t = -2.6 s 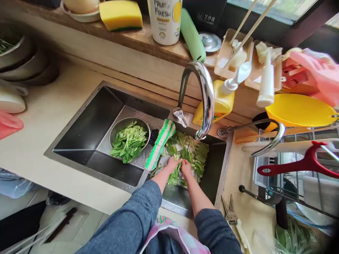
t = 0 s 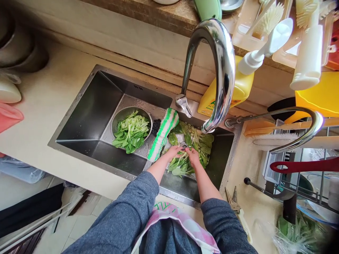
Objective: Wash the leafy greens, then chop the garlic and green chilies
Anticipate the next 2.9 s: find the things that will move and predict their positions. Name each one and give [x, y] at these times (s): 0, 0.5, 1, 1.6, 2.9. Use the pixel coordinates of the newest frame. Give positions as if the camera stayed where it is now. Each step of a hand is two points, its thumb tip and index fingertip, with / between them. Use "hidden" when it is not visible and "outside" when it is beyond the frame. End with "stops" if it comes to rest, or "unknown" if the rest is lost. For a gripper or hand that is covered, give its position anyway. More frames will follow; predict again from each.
handful of leafy greens: [180, 163] [181, 164] [186, 165] [187, 171] [127, 123]
left hand: [185, 148]/[184, 150] [182, 151]/[181, 153] [173, 155]/[175, 147] [192, 181]/[193, 162] [131, 133]/[132, 123]
right hand: [186, 148]/[185, 149] [185, 151]/[186, 151] [191, 152]/[192, 153] [189, 164]/[187, 161] [156, 165]/[159, 159]

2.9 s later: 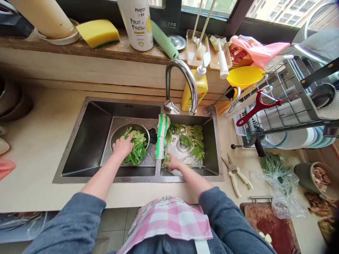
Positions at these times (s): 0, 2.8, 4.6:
bunch of wilted green leaves: [194, 140] [187, 163] [187, 161]
round metal drain cover: [183, 144] [183, 144] [216, 124]
left hand: [134, 143]/[133, 136] [184, 161]/[183, 155] [189, 156]/[188, 156]
right hand: [164, 164]/[165, 159] [183, 147]/[184, 144] [180, 154]/[181, 153]

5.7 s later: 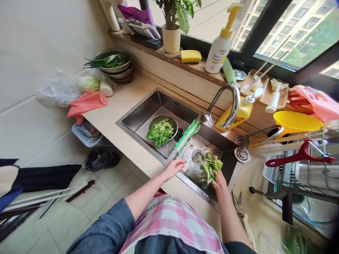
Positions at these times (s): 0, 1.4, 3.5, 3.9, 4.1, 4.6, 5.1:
bunch of wilted green leaves: [211, 168] hidden [94, 136] stops
left hand: [183, 165]/[185, 164] [58, 163]/[66, 163] [176, 163]/[179, 162] [174, 163]/[176, 161] [176, 165]/[179, 163] [174, 165]/[177, 163] [135, 159]/[141, 156]

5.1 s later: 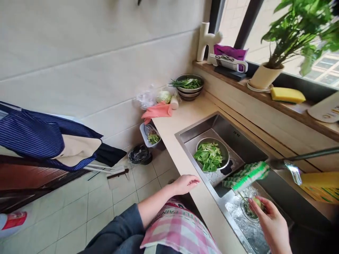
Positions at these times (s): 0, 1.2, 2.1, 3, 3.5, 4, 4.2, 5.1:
left hand: [197, 185]/[201, 184] [148, 129]/[149, 131] [141, 132]/[144, 131] [222, 181]/[221, 177] [221, 181]/[221, 179] stops

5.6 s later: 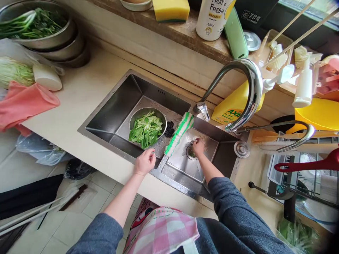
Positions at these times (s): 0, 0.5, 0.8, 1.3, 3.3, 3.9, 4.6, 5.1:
small metal strainer basket: [192, 150] [192, 150] [192, 150] [192, 150] hidden [193, 152] [200, 151] [199, 157]
right hand: [195, 141]/[196, 140] [180, 165]/[174, 160] [184, 163]/[177, 160] [200, 148]/[199, 147] unknown

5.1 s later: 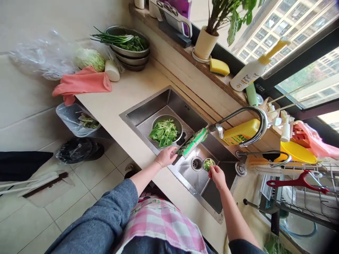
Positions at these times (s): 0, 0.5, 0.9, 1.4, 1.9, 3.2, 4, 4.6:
small metal strainer basket: [209, 164] [82, 129] [17, 105] [56, 112] [52, 101] [35, 115] [210, 167] [211, 162]
left hand: [175, 155]/[177, 149] [109, 152]/[107, 130] [50, 125]/[43, 110] [71, 124]/[69, 113] [71, 116]/[66, 106] [36, 121]/[67, 123] [168, 163]/[170, 159] [169, 159]/[167, 156]
right hand: [208, 165]/[210, 169] [105, 135]/[113, 141] [37, 112]/[48, 119] [86, 128]/[85, 129] [92, 141]/[89, 133] [82, 136]/[85, 131] [203, 172]/[202, 171] [240, 167]/[243, 168]

